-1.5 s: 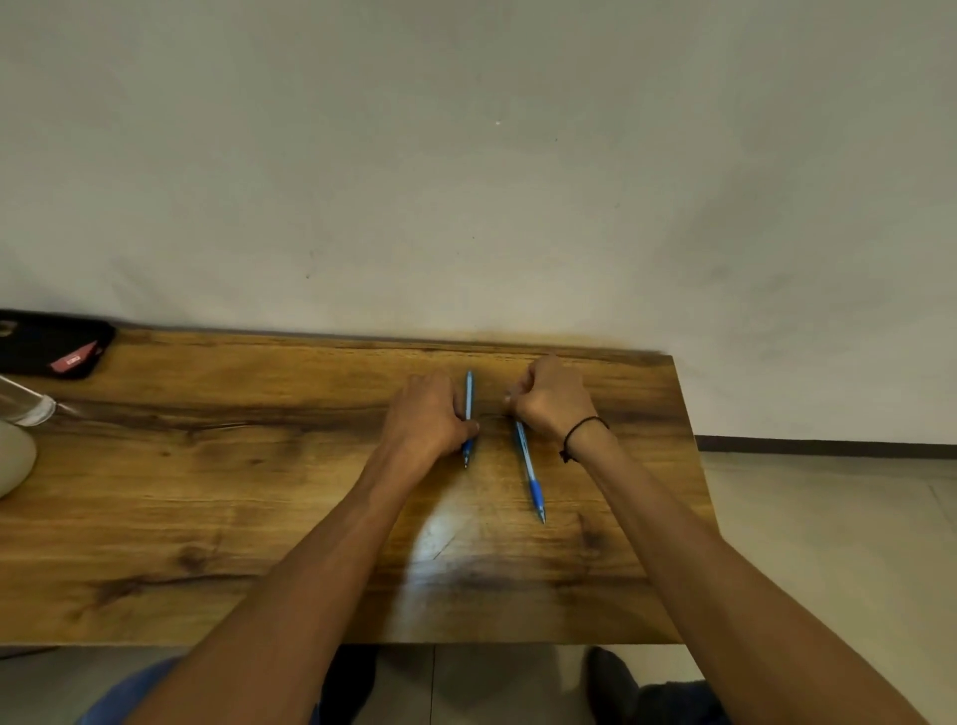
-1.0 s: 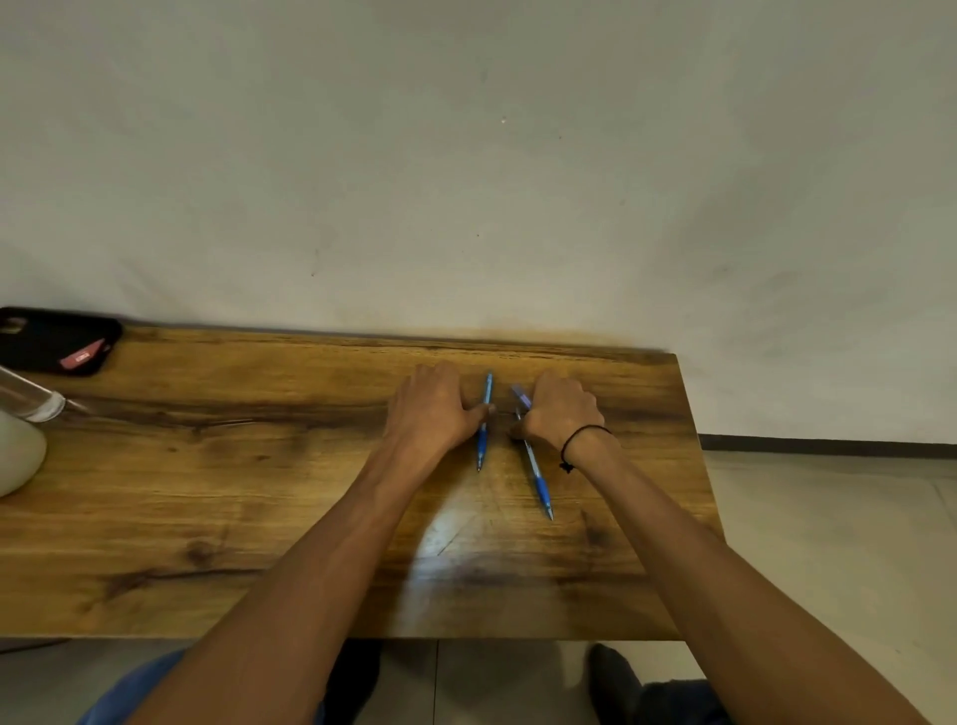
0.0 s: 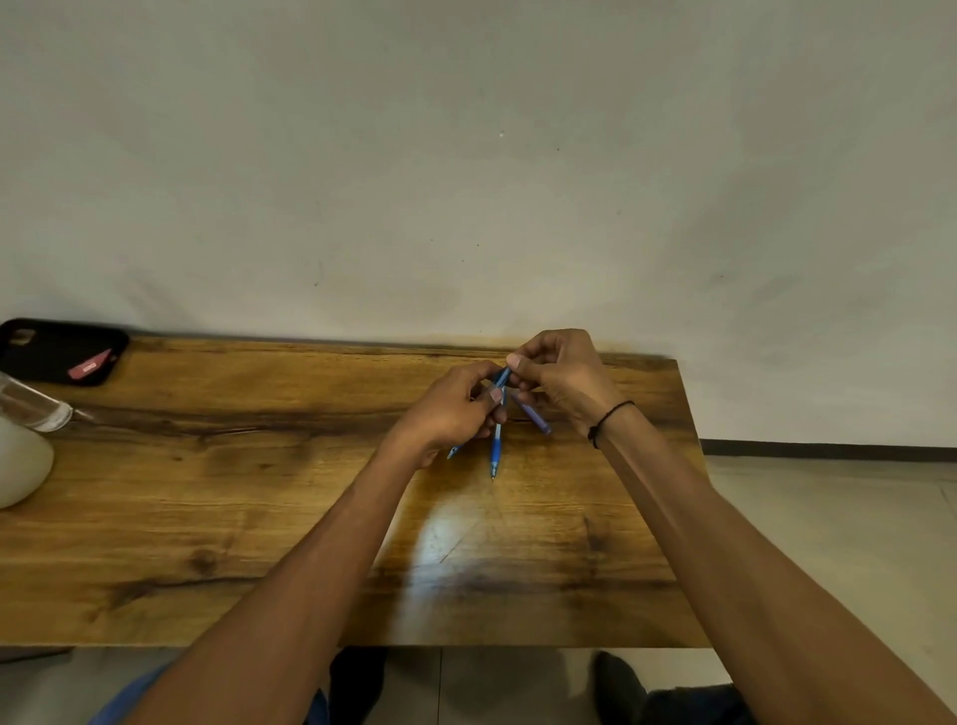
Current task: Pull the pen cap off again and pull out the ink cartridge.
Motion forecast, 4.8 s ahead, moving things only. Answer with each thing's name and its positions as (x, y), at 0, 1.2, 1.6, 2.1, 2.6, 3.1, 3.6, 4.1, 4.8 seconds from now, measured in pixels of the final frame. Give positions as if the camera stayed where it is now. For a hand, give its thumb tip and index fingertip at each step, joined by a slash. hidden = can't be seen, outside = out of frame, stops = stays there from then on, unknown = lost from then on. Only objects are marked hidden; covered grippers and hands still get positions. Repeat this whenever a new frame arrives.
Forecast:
blue mechanical pencil: (480, 413) (486, 386) (488, 381) (478, 374) (480, 377) (486, 381) (487, 381) (485, 381) (464, 423)
left hand: (494, 389)/(510, 377) (489, 386)/(506, 359) (487, 384)/(513, 352) (476, 378)/(503, 353) (480, 382)/(503, 357) (486, 385)/(503, 354) (486, 386)/(505, 354) (483, 385)/(500, 356) (480, 396)/(472, 378)
right hand: (510, 362)/(516, 368) (518, 354)/(520, 360) (522, 346)/(522, 352) (528, 396)/(524, 396) (525, 430)/(520, 417) (526, 363)/(521, 365) (516, 362)/(516, 367) (518, 364)/(519, 372) (521, 424)/(530, 419)

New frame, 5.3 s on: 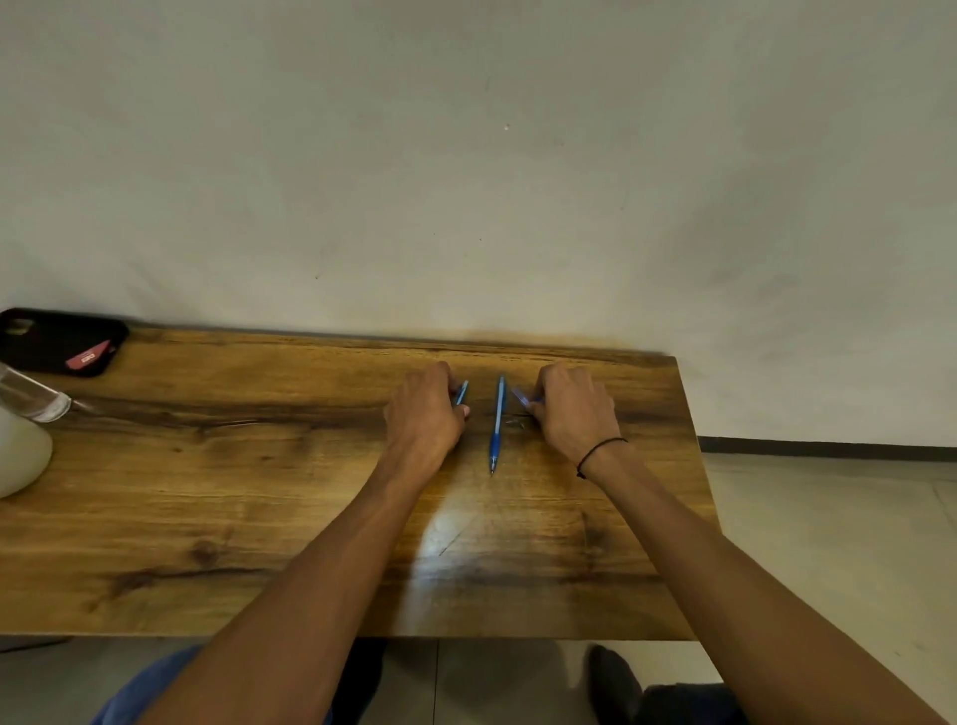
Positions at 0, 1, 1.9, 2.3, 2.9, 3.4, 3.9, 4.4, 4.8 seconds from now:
blue mechanical pencil: (459, 399) (459, 426) stops
purple lead refill tube: (525, 401) (529, 388) (485, 366) (480, 364) (470, 366) (470, 364) (475, 368) (497, 361) (520, 349)
left hand: (469, 405)/(454, 381) (429, 317)/(475, 329) (387, 316)/(499, 289) (385, 315)/(496, 287) (377, 318)/(489, 282) (375, 318)/(481, 278) (375, 314)/(482, 274) (392, 293)/(483, 273) (446, 346)/(461, 338)
right hand: (526, 397)/(545, 395) (529, 389)/(537, 391) (498, 373)/(498, 353) (498, 369)/(486, 337) (494, 368)/(485, 343) (498, 366)/(487, 345) (503, 371)/(493, 344) (518, 368)/(511, 353) (533, 362)/(526, 353)

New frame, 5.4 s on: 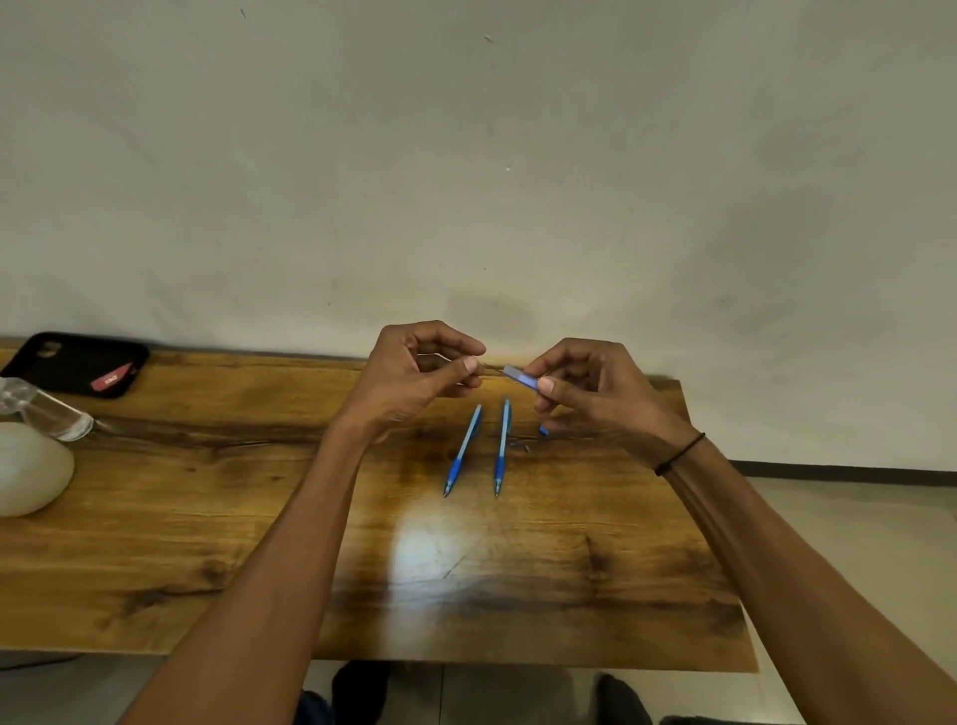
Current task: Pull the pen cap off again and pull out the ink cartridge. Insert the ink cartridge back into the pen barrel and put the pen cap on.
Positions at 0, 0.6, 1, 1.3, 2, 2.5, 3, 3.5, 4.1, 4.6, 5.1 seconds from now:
purple lead refill tube: (526, 380) (525, 380) (530, 378) (528, 375) (528, 376) (533, 378) (545, 369) (528, 361) (487, 391) (475, 391) (482, 395)
thin pencil lead: (492, 368) (494, 367) (497, 365) (500, 363) (497, 361) (473, 339) (483, 365) (501, 338) (470, 346) (462, 348) (469, 351)
left hand: (473, 364)/(479, 350) (481, 364)/(485, 358) (470, 347)/(478, 351) (485, 362)/(489, 361) (478, 357)/(486, 363) (435, 326)/(445, 335) (452, 348)/(463, 357) (497, 355)/(498, 356) (464, 371)/(472, 377) (437, 372)/(452, 375) (447, 374)/(461, 377)
right hand: (542, 384)/(533, 374) (541, 385)/(532, 376) (546, 384)/(537, 376) (546, 382)/(537, 374) (543, 383)/(536, 374) (549, 385)/(539, 379) (552, 374)/(546, 373) (533, 369)/(531, 364) (490, 408)/(490, 399) (569, 407)/(550, 393) (546, 425)/(550, 415)

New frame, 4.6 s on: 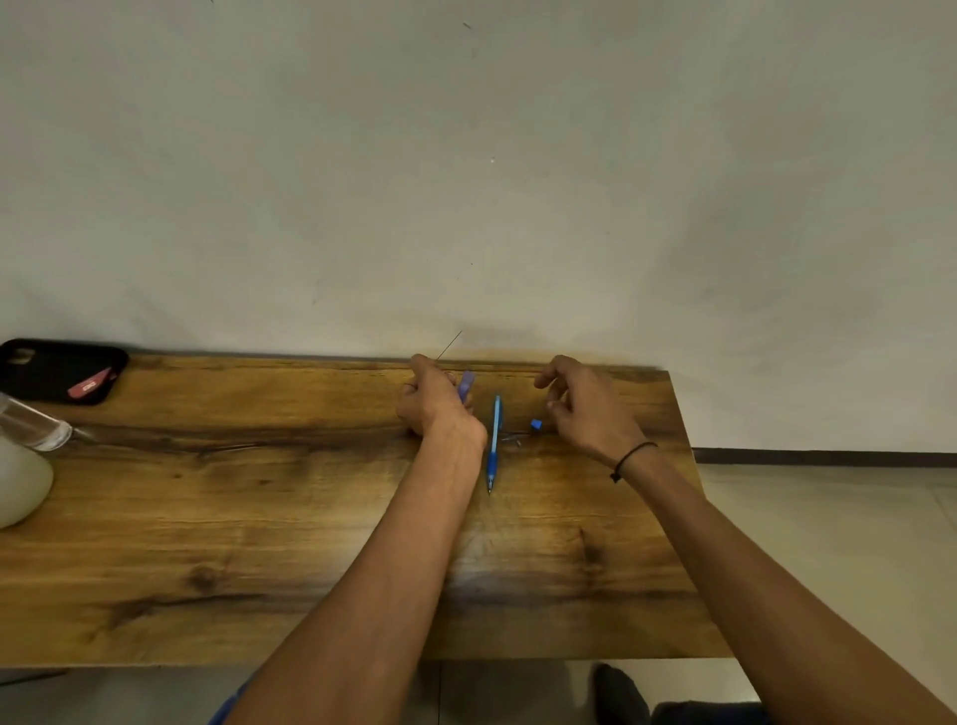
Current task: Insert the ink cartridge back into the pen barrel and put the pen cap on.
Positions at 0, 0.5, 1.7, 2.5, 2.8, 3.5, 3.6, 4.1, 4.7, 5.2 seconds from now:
purple lead refill tube: (465, 387) (472, 390) (472, 399) (472, 406) (477, 410) (533, 405) stops
small blue tube cap: (535, 425) hidden (484, 390) hidden hidden hidden hidden hidden hidden (547, 425)
thin pencil lead: (450, 344) (457, 347) (458, 354) (465, 349) (471, 344) (450, 342) (452, 341) (470, 350) (483, 355) (501, 353)
left hand: (426, 368)/(441, 371) (436, 371)/(450, 373) (431, 371)/(444, 376) (446, 371)/(453, 376) (453, 366)/(463, 371) (436, 364)/(442, 362) (435, 364)/(442, 364) (453, 367)/(454, 367) (475, 367)/(479, 362) (478, 391)/(462, 394)
right hand: (560, 400)/(540, 386) (537, 419)/(540, 409) (482, 389)/(484, 382) (479, 402)/(476, 398) (478, 413)/(487, 407) (549, 408)/(558, 408) (546, 412)/(554, 415) (536, 387)/(538, 382) (498, 358)/(500, 353) (518, 348)/(517, 352)

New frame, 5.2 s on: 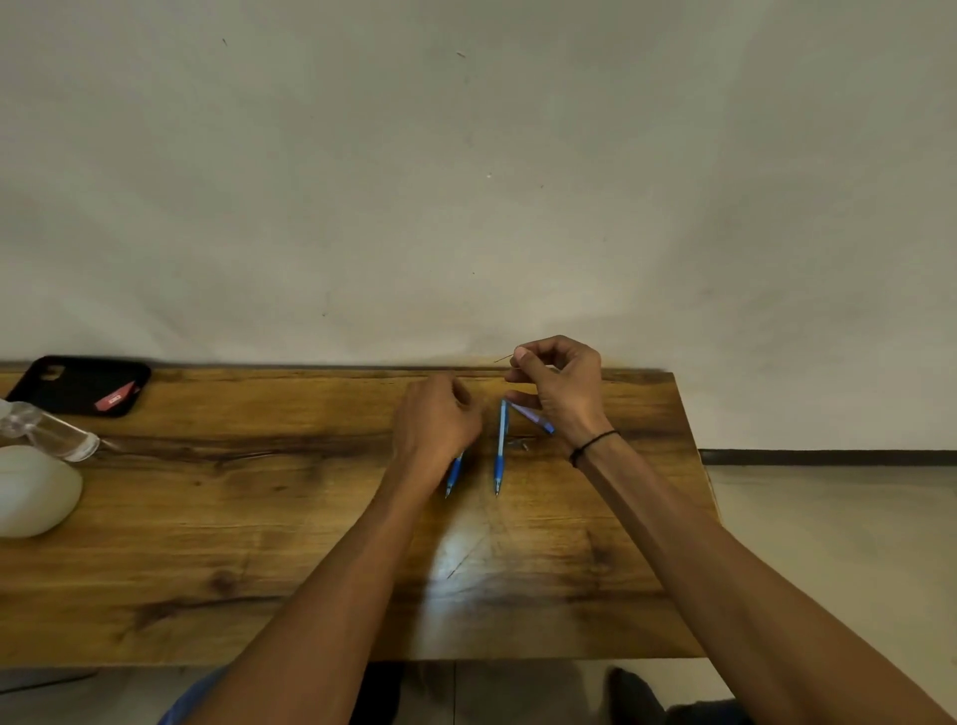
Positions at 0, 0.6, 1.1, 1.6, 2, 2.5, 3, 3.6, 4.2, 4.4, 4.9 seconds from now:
blue mechanical pencil: (458, 460) (488, 402) (494, 372) (500, 368) (499, 369) (502, 368) (503, 369) (507, 375) (511, 382) stops
thin pencil lead: (504, 359) (512, 362) (504, 336) (505, 333) hidden hidden hidden hidden hidden hidden hidden
left hand: (482, 396)/(467, 399) (498, 397)/(482, 391) (499, 367)/(492, 353) (502, 366)/(493, 350) (500, 364)/(494, 348) (502, 360)/(497, 351) (506, 365)/(500, 353) (509, 377)/(506, 361) stops
right hand: (520, 353)/(519, 357) (532, 347)/(530, 348) (521, 314)/(521, 314) (514, 319)/(513, 319) (517, 323)/(507, 319) (534, 411)/(531, 410) (524, 439)/(524, 426) (536, 343)/(537, 343) (536, 351)/(534, 352) (535, 354)/(532, 356) (534, 363)/(535, 362)

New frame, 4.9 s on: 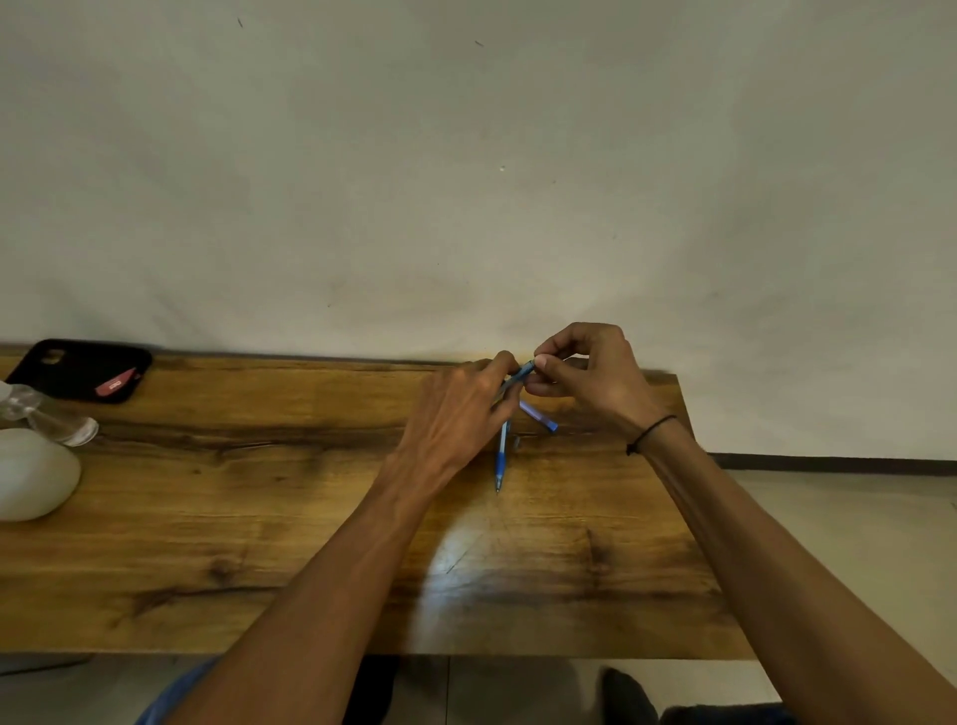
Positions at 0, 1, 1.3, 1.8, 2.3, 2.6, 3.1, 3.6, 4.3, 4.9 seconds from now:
blue mechanical pencil: (511, 383) (500, 377) (494, 377) (495, 381) (503, 381) (501, 383) (503, 385) (524, 334) (626, 274) (628, 268)
small pencil end cap: (517, 441) hidden hidden hidden (534, 361) (530, 364) (527, 369) hidden hidden hidden
left hand: (517, 377)/(509, 362) (508, 374)/(501, 358) (505, 370)/(497, 356) (505, 375)/(496, 358) (509, 377)/(504, 359) (508, 376)/(501, 358) (513, 377)/(505, 362) (528, 342)/(503, 333) (464, 300)/(479, 318) (467, 302)/(481, 319)
right hand: (540, 361)/(541, 359) (545, 407)/(528, 394) (517, 448)/(515, 423) (529, 392)/(532, 388) (546, 355)/(535, 352) (543, 359)/(534, 357) (535, 364)/(530, 361) (553, 306)/(541, 306) (678, 192)/(654, 255) (680, 180)/(662, 246)

